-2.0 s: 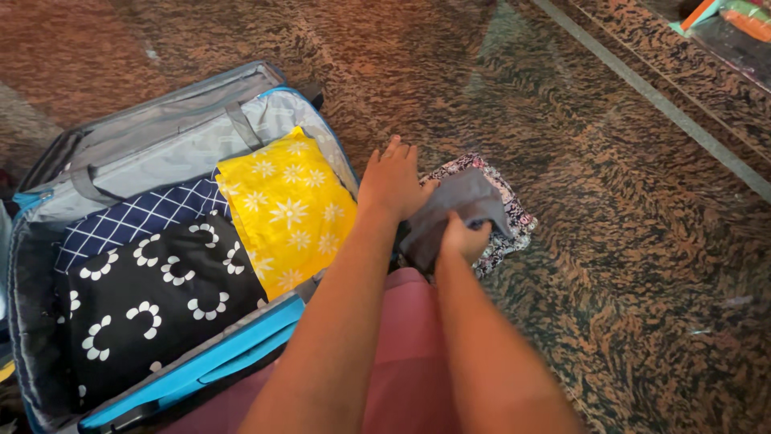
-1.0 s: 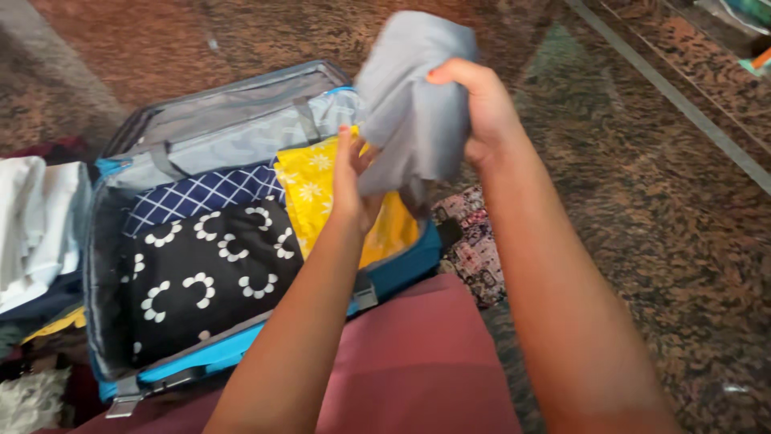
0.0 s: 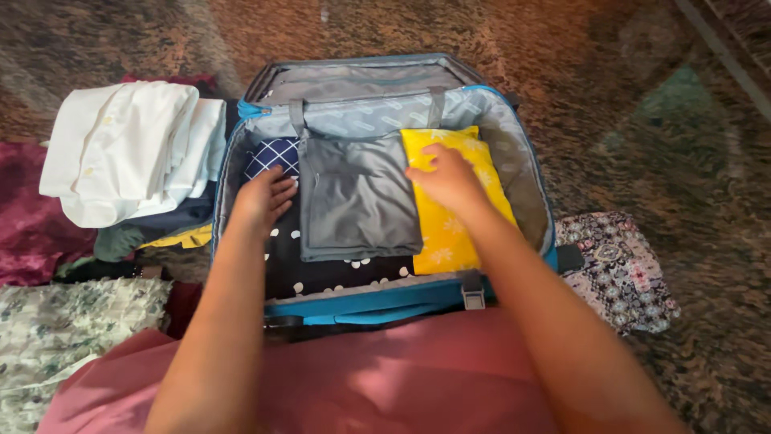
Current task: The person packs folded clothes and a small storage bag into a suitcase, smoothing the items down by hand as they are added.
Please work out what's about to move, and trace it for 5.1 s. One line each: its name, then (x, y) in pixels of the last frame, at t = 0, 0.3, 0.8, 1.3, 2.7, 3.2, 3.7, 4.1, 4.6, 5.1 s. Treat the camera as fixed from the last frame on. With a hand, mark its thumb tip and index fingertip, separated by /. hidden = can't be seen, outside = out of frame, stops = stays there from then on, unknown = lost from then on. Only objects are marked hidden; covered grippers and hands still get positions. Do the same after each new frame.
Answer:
folded gray cloth: (358, 197) (360, 200) (362, 195) (353, 195) (356, 199) (317, 197) (313, 198) (348, 163) (339, 108) (322, 104)
left hand: (275, 168)/(286, 170) (319, 176)/(305, 190) (334, 163)/(311, 163) (301, 150)/(289, 153) (309, 171)/(318, 150) (268, 157)/(273, 154) (266, 157)/(268, 157) (272, 160)/(273, 140) (268, 96)/(256, 79) (243, 86)/(231, 73)
right hand: (409, 173)/(425, 154) (363, 210)/(371, 181) (336, 250)/(326, 228) (323, 260)/(321, 252) (328, 244)/(323, 239) (278, 246)/(278, 241) (280, 250)/(271, 246) (397, 144)/(386, 124) (425, 107)/(412, 83) (401, 97)/(393, 78)

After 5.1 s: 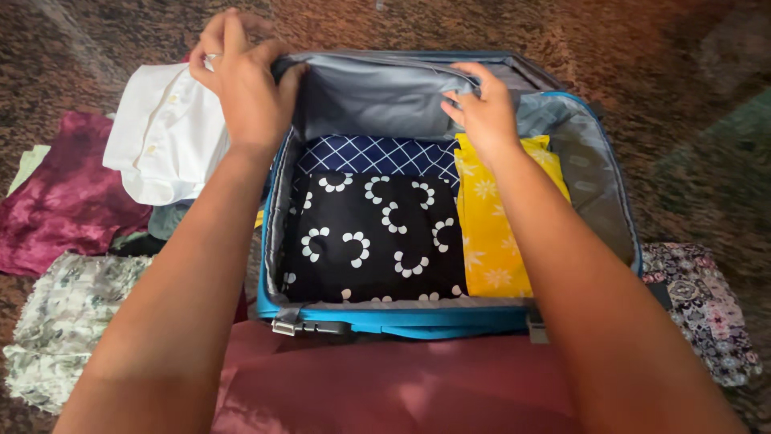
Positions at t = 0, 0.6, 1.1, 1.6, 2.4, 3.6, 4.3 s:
folded gray cloth: (376, 99) (378, 187) (376, 181) (381, 189) (371, 178) (369, 185) (371, 185)
left hand: (299, 77)/(288, 63) (330, 229)/(317, 223) (320, 151)/(320, 139) (324, 142)/(323, 140) (370, 159)/(356, 138) (370, 160)/(352, 129) (372, 176)/(359, 150)
right hand: (459, 95)/(452, 74) (468, 218)/(449, 214) (431, 158)/(445, 141) (425, 152)/(441, 139) (374, 162)/(375, 139) (387, 163)/(402, 132) (380, 179)/(389, 149)

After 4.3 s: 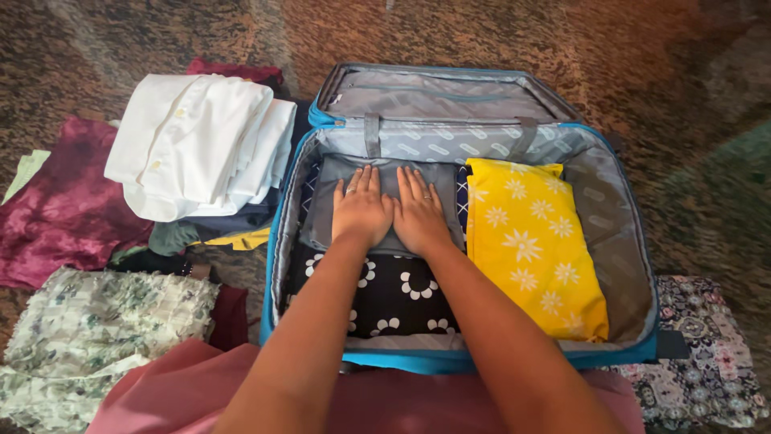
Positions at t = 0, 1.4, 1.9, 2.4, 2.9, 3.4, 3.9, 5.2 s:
left hand: (385, 196)/(371, 168) (345, 205)/(352, 177) (337, 217)/(334, 182) (359, 194)/(358, 178) (380, 183)/(355, 157) (363, 180)/(327, 159) (364, 182)/(328, 170) (361, 176)/(337, 153)
right hand: (393, 199)/(403, 168) (420, 224)/(405, 190) (420, 228)/(401, 192) (412, 231)/(407, 191) (384, 196)/(388, 162) (379, 188)/(406, 161) (376, 190)/(405, 162) (384, 189)/(399, 157)

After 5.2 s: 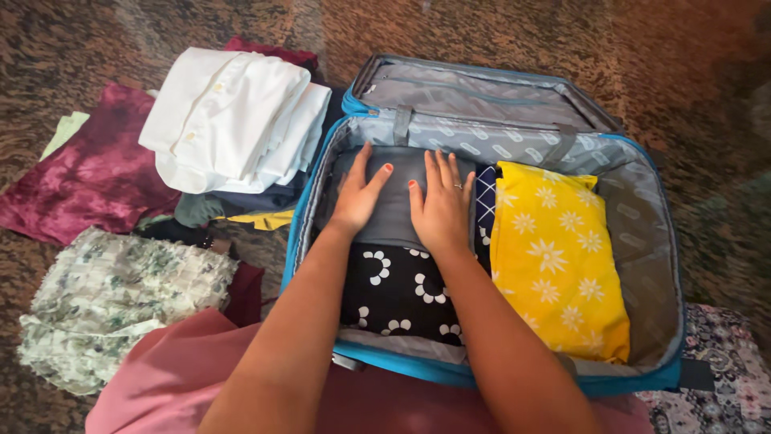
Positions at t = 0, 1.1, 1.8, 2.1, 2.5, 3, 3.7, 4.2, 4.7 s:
left hand: (390, 170)/(367, 143) (404, 204)/(353, 169) (420, 225)/(393, 166) (423, 235)/(405, 185) (422, 237)/(404, 185) (423, 237)/(403, 186) (424, 234)/(404, 183) (425, 233)/(407, 184) (432, 236)/(410, 185)
right hand: (412, 185)/(430, 154) (402, 201)/(441, 171) (412, 243)/(445, 213) (418, 242)/(445, 210) (447, 196)/(477, 180) (471, 190)/(474, 197) (462, 210)/(464, 217) (506, 216)/(499, 211) (557, 205)/(564, 189)

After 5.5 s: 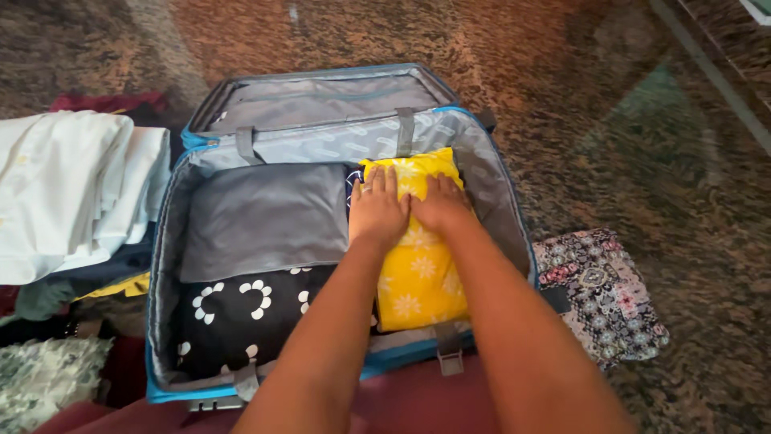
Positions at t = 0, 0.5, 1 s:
right hand: (414, 198)/(435, 176) (428, 175)/(438, 159) (441, 172)/(443, 166)

